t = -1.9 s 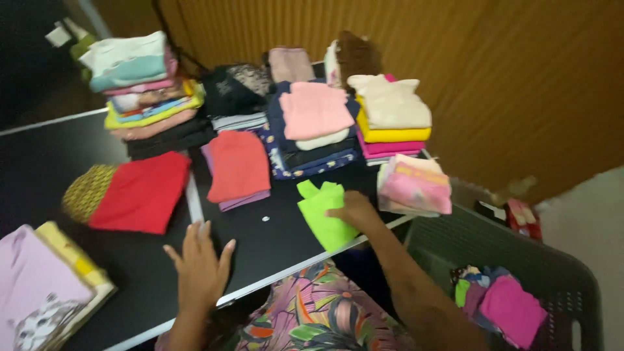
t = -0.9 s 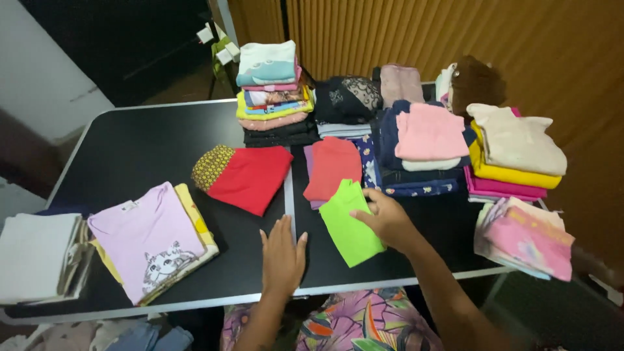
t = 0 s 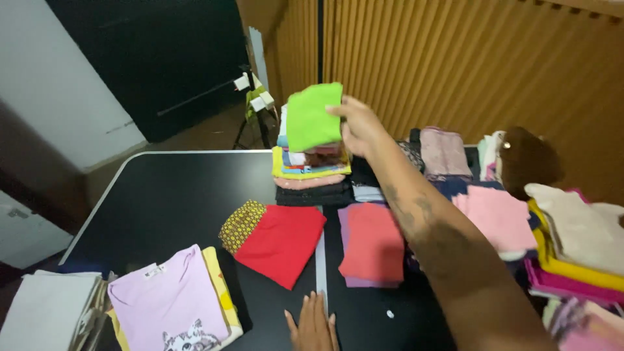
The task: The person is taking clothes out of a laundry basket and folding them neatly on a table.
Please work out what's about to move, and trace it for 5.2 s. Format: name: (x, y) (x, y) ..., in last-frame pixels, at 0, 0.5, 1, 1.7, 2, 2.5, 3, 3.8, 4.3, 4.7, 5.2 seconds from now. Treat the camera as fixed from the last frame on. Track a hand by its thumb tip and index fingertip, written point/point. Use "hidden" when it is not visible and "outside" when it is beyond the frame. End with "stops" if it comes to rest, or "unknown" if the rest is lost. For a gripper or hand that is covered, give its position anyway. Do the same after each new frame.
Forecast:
red garment with yellow patterned top: (277, 240) (277, 240) (277, 240) (269, 252) (277, 258) stops
coral and purple folded clothes: (371, 244) (371, 244) (371, 244) (371, 244) (371, 244) (368, 242) (367, 242) (363, 242) (346, 216) (276, 252) (274, 254)
right hand: (326, 110)/(326, 100) (319, 108)/(318, 99) (320, 111)/(338, 101) (296, 238)/(309, 228) (344, 242)/(356, 230) (377, 222)/(406, 221) (378, 214)/(374, 214) (355, 222)/(386, 224) (343, 199)/(354, 180) (271, 226)/(275, 220) (269, 235)/(293, 222)

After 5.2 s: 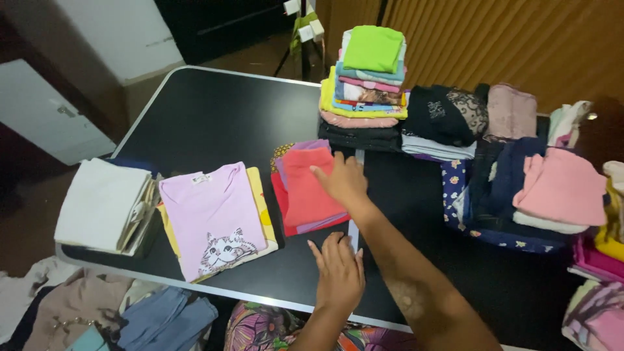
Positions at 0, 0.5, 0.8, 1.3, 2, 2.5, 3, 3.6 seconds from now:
red garment with yellow patterned top: (282, 198) (294, 197) (356, 197) (415, 201) (457, 254) stops
coral and purple folded clothes: (312, 186) (322, 193) (378, 193) (409, 190) stops
stack topped by lilac cat shirt: (215, 221) (215, 221) (215, 221) (215, 221) (215, 221) (215, 221) (217, 220) (231, 207)
left hand: (356, 252)/(350, 239) (357, 252)/(348, 238) (358, 253)/(349, 239) (359, 254)/(349, 242) (357, 254)/(348, 238) (333, 260)/(329, 256) (196, 213)/(174, 234) (198, 213)/(200, 221)
right hand: (312, 166)/(334, 159) (336, 181)/(352, 203) (394, 185)/(406, 207) (388, 208)/(414, 173) (400, 240)/(383, 194) (375, 236)/(365, 218) (222, 201)/(245, 205) (229, 203)/(256, 195)

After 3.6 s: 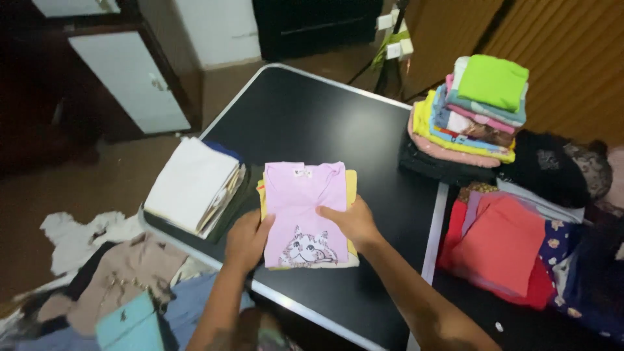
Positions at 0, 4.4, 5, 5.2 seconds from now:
stack topped by lilac cat shirt: (307, 214) hidden (370, 111) (370, 111)
left hand: (275, 213)/(271, 219) outside (458, 343)/(460, 317) (429, 327)/(431, 278)
right hand: (308, 211)/(332, 207) outside outside outside

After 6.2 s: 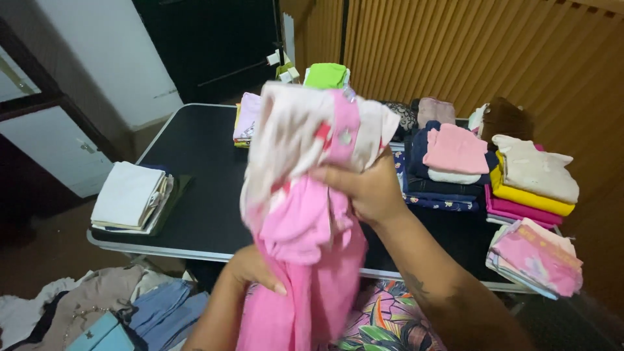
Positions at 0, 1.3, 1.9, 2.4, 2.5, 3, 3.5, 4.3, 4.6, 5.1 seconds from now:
pink and white dress with red bows: (310, 205) (380, 227) (384, 223) (351, 215) (349, 215) (345, 216) (331, 225) (320, 225) (320, 228) (327, 225)
left hand: (297, 260)/(314, 228) (343, 279)/(364, 240) (335, 267)/(339, 240) (334, 252)/(333, 233) (332, 251)/(324, 225) (328, 247)/(312, 221) (303, 235)/(288, 228) (313, 225)/(294, 218) (313, 226)/(295, 219) (315, 220)/(298, 198)
right hand: (303, 180)/(326, 132) (430, 239)/(465, 240) (423, 231)/(459, 230) (346, 236)/(336, 227) (339, 237)/(329, 228) (336, 223)/(330, 206) (324, 225)/(334, 210) (328, 222)/(346, 216) (329, 222)/(342, 203) (352, 218)/(357, 206)

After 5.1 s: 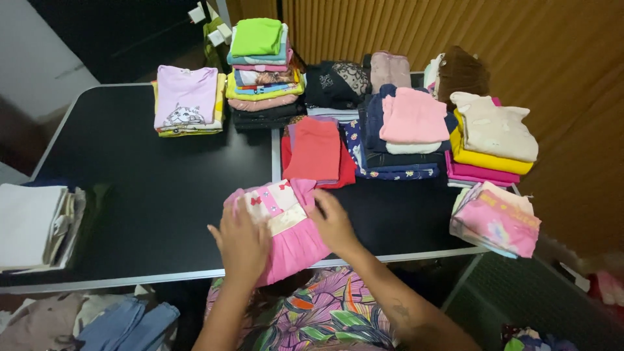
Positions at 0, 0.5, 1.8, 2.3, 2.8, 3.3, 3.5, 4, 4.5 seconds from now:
stack of jeans topped by pink shorts: (410, 127) (410, 127) (403, 122) (405, 109) (408, 109) (396, 131) (395, 132) (394, 93) (315, 66)
left hand: (266, 220)/(242, 197) (297, 234)/(285, 207) (399, 111)/(372, 131) (389, 95)/(375, 115) (393, 96)/(381, 115) (387, 108)/(365, 151) (387, 102)/(373, 138) (368, 76)/(359, 117) (229, 58)/(282, 105)
right hand: (309, 208)/(313, 192) (438, 145)/(457, 143) (410, 111)/(435, 133) (410, 98)/(440, 111) (418, 101)/(442, 118) (411, 124)/(431, 141) (411, 126)/(428, 143) (419, 78)/(419, 109) (344, 63)/(337, 87)

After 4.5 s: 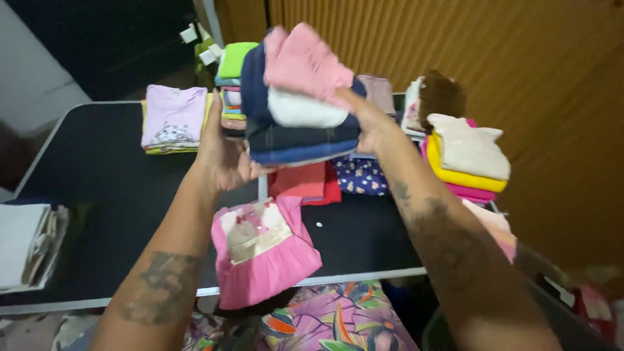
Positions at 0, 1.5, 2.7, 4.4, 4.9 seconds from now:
pink and white dress with red bows: (263, 250) (275, 256) (382, 153) hidden hidden
stack of jeans topped by pink shorts: (300, 96) (232, 158) (232, 158) hidden hidden
left hand: (218, 91)/(269, 130) (269, 256)/(254, 250) (379, 157)/(354, 151) unknown
right hand: (329, 91)/(323, 112) (281, 251)/(288, 242) (390, 144)/(395, 143) outside outside

